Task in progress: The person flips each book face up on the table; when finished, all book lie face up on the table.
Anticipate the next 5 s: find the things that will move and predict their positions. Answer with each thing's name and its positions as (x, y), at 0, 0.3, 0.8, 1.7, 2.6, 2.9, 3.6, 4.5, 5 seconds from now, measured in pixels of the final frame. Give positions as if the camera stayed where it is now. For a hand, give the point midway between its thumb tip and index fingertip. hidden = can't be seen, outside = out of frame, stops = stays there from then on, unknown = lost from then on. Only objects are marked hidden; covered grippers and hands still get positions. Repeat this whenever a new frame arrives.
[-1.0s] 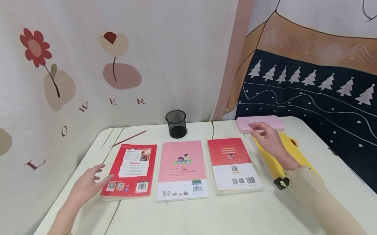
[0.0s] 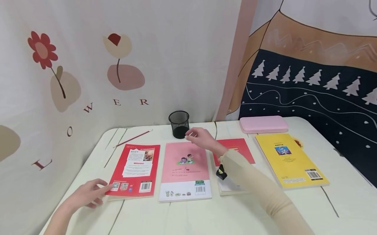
red storybook with illustrated front cover: (135, 170) (135, 170) (135, 170) (136, 171) (136, 171) (134, 169) (135, 166) (136, 153) (139, 150)
left hand: (103, 187) (103, 189) (104, 193) (106, 194) (106, 194) (106, 194) (102, 190) (98, 168) (101, 170)
right hand: (181, 137) (167, 142) (155, 147) (151, 147) (151, 144) (150, 143) (152, 142) (162, 137) (164, 138)

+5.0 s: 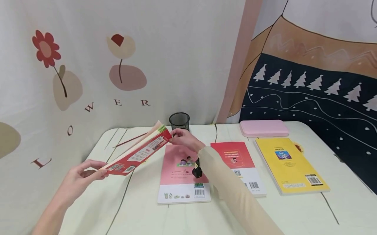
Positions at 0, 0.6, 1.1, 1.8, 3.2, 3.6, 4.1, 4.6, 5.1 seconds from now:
red storybook with illustrated front cover: (139, 150) (141, 153) (142, 156) (146, 162) (141, 161) (140, 161) (140, 164) (134, 169) (132, 172)
left hand: (100, 169) (103, 172) (97, 165) (101, 158) (99, 165) (97, 168) (98, 180) (95, 187) (95, 193)
right hand: (165, 139) (165, 137) (165, 136) (166, 138) (170, 147) (169, 145) (166, 142) (157, 142) (151, 147)

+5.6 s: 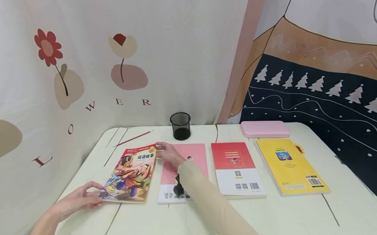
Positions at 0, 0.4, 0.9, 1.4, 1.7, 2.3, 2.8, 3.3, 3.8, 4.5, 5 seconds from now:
left hand: (95, 196) (96, 197) (96, 196) (110, 176) (126, 177) (150, 184) (154, 191) (154, 191) (154, 191) (154, 190) (154, 197)
right hand: (149, 149) (149, 150) (157, 145) (172, 139) (181, 138) (194, 139) (196, 142) (196, 142) (197, 141) stops

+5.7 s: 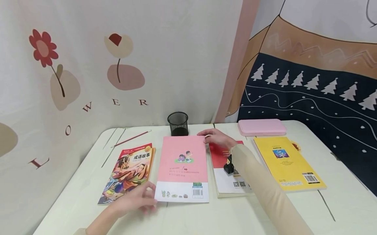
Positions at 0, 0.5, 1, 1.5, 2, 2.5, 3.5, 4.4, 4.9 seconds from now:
pink book with white band: (183, 168) (181, 162) (179, 156) (179, 152) (181, 147) (180, 146) (185, 152) (185, 154) (184, 157)
left hand: (152, 197) (150, 187) (144, 174) (143, 169) (143, 167) (137, 163) (140, 167) (148, 178) (152, 184)
right hand: (195, 138) (197, 135) (198, 136) (199, 136) (200, 132) (200, 129) (201, 128) (200, 125) (196, 126)

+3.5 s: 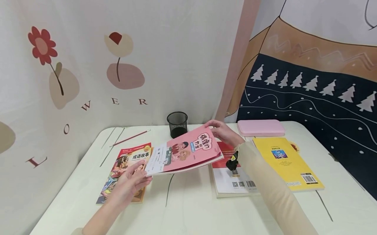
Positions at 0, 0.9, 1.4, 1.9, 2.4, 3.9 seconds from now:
pink book with white band: (185, 151) (184, 154) (183, 157) (182, 163) (180, 166) (180, 175)
left hand: (139, 167) (147, 178) (152, 183) (162, 193) (173, 203) (170, 204)
right hand: (200, 128) (199, 125) (196, 126) (188, 128) (176, 131) (178, 142)

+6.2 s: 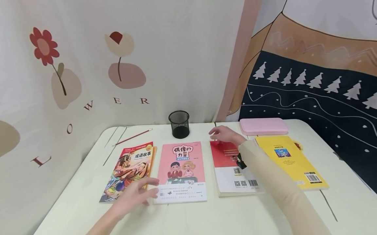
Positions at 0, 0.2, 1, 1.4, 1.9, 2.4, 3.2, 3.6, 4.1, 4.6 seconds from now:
left hand: (154, 186) (165, 184) (199, 187) (207, 189) (214, 194) stops
right hand: (205, 136) (212, 136) (216, 141) (212, 142) (213, 141) (226, 139) (233, 139) (234, 139) (237, 134) (236, 132)

